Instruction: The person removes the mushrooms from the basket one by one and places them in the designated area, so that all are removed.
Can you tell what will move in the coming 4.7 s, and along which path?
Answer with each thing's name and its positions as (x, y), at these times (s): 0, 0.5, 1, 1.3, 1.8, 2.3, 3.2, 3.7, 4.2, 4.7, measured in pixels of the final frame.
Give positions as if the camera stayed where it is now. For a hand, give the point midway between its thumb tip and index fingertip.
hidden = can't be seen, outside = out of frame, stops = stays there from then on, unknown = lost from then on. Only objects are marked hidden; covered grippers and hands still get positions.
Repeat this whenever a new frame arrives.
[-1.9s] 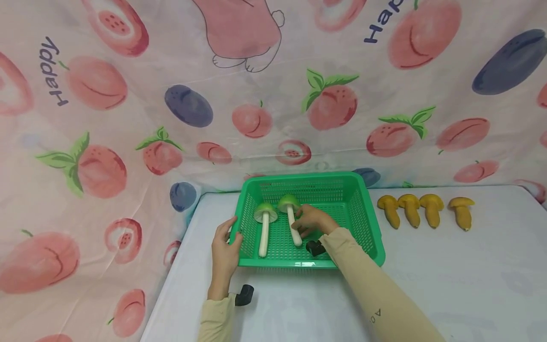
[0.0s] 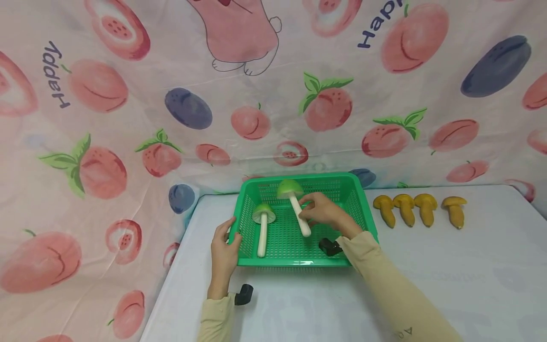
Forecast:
green-capped mushroom with white stem: (297, 206) (307, 203) (325, 205) (335, 205) (351, 205) (370, 208) (396, 223) (406, 234) (409, 240) (408, 241)
right hand: (299, 209) (309, 207) (326, 209) (335, 208) (351, 209) (369, 212) (396, 228) (406, 238) (411, 243) (411, 246)

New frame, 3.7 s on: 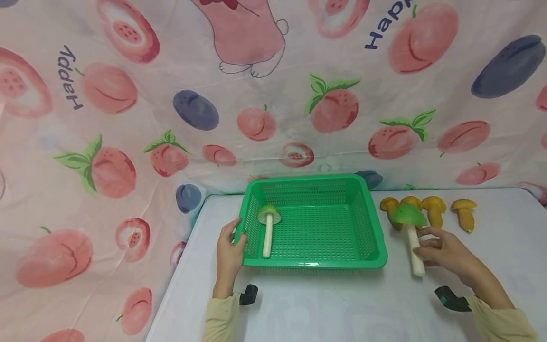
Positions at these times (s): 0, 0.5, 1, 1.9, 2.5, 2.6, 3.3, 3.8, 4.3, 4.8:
right hand: (414, 241) (418, 247) (418, 249) (421, 247) (407, 235) (404, 234) (382, 221) (370, 215) (351, 211) (333, 209)

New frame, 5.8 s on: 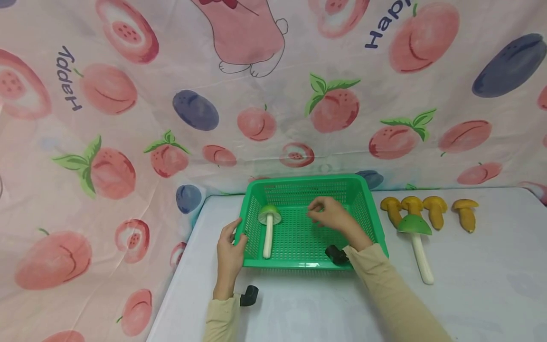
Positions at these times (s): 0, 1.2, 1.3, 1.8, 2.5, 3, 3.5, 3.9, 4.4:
green-capped mushroom with white stem: (269, 229) (269, 229) (269, 229) (269, 229) (271, 228) (274, 225) (274, 225) (275, 220) (282, 214)
right hand: (308, 211) (280, 219) (279, 220) (275, 223) (273, 223) (274, 224) (274, 222) (275, 217) (282, 211)

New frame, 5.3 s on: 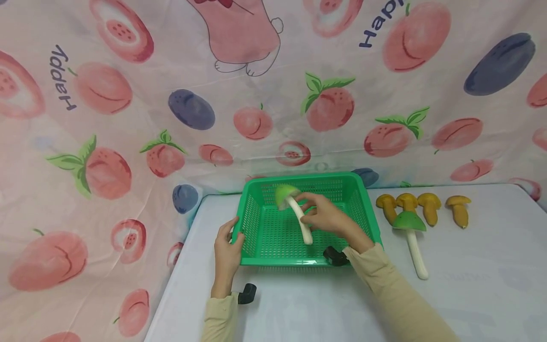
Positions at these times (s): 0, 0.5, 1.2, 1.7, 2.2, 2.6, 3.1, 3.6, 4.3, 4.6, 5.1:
green-capped mushroom with white stem: (298, 212) (310, 212) (334, 211) (350, 213) (365, 214) (369, 213) (388, 213) (408, 219) (430, 230) (440, 233) (450, 235)
right hand: (298, 209) (311, 209) (332, 209) (348, 211) (365, 211) (369, 210) (388, 211) (407, 218) (429, 229) (439, 231) (450, 233)

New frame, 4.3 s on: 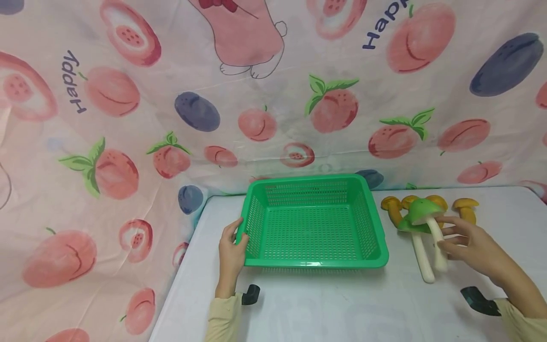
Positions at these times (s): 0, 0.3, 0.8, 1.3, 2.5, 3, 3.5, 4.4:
green-capped mushroom with white stem: (436, 232) (446, 236) (457, 238) (462, 241) (461, 245) stops
right hand: (435, 232) (446, 234) (457, 235) (465, 240) (463, 244) (466, 243) (467, 240) (459, 229)

